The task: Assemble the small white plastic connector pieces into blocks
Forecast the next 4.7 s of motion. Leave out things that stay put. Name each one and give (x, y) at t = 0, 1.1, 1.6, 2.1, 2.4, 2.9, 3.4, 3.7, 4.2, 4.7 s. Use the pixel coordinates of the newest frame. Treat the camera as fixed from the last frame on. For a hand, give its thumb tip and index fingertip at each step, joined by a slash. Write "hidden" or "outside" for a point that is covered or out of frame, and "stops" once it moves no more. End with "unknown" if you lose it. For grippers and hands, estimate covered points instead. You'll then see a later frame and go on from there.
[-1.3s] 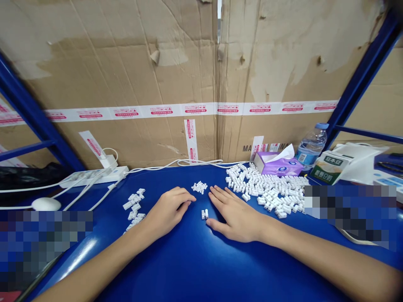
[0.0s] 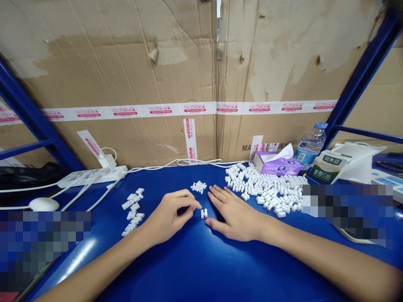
left hand: (195, 205)/(203, 211) (201, 211)/(207, 217) (201, 214)/(207, 218) (202, 214)/(208, 215) (202, 215)/(207, 216) (202, 215)/(207, 215) (193, 200)/(198, 197) (191, 200)/(194, 194) (191, 204)/(191, 192) (192, 205)/(191, 192)
right hand: (205, 224)/(206, 193) (206, 219)/(204, 215) (206, 219)/(204, 215) (206, 219)/(204, 215) (206, 219)/(204, 216) (206, 219)/(204, 215) (207, 215)/(204, 203) (211, 211)/(208, 191) stops

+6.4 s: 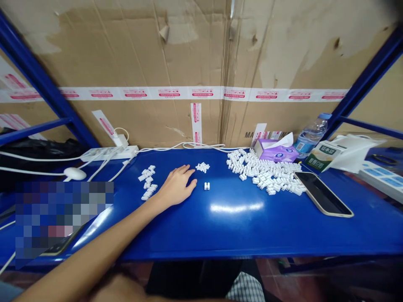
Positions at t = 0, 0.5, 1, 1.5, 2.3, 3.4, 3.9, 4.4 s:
white plastic connector block: (207, 186) (207, 186) (207, 186) (207, 186) (207, 186) (239, 173) hidden hidden

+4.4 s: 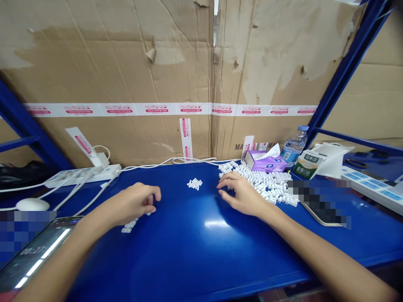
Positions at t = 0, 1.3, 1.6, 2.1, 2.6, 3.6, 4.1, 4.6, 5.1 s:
tiny white plastic insert: hidden hidden hidden hidden (197, 192) (200, 198) (192, 203) stops
right hand: (221, 191)/(216, 191) (209, 200)/(203, 198) (202, 192)/(197, 190) (203, 195)/(199, 195) (203, 194)/(197, 194) (204, 195)/(198, 198) (196, 200)/(190, 204) stops

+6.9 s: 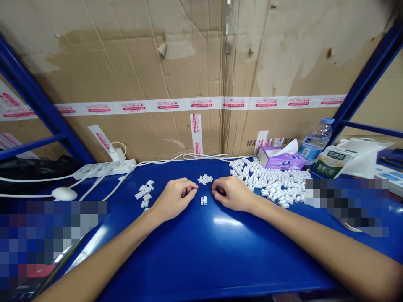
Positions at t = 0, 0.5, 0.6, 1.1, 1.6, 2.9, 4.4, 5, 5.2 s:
tiny white plastic insert: hidden (200, 187) (199, 190) (198, 189) (202, 197) (202, 197) hidden hidden hidden
left hand: (196, 189)/(199, 190) (197, 189)/(201, 187) (197, 189)/(199, 191) (196, 189)/(199, 193) (202, 196)/(205, 198) (202, 195)/(203, 200) (199, 191)/(202, 193) (192, 211)/(192, 194) (188, 213)/(186, 196)
right hand: (216, 193)/(213, 194) (215, 194)/(212, 194) (215, 193)/(212, 194) (210, 196)/(210, 194) (206, 204)/(205, 200) (206, 204)/(205, 201) (207, 201)/(206, 198) (210, 211)/(210, 192) (212, 217)/(215, 197)

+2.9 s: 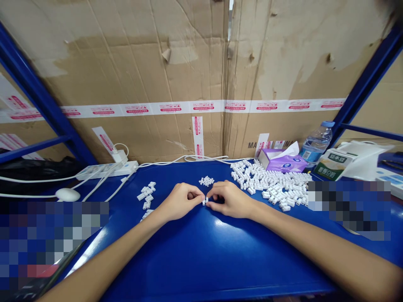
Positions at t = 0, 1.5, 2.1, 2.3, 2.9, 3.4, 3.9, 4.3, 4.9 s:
left hand: (204, 197)/(205, 202) (201, 192)/(204, 194) (193, 213)/(194, 196) (190, 214)/(188, 198) stops
right hand: (208, 205)/(207, 203) (209, 202)/(207, 200) (211, 213)/(212, 194) (214, 218)/(217, 199) (211, 218)/(213, 198) (193, 224)/(195, 199) (225, 209)/(228, 191) (227, 204)/(233, 186) (205, 215)/(213, 194)

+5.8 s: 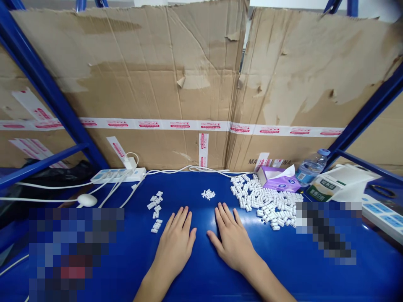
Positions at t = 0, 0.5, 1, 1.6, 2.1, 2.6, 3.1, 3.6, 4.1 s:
white plastic connector block: (157, 224) (158, 223) (180, 219) (207, 213) stops
left hand: (193, 227)/(192, 212) (157, 220)/(156, 214) (178, 219)/(183, 211) (208, 219)/(211, 211) (206, 216)/(211, 218) (205, 215)/(209, 212) stops

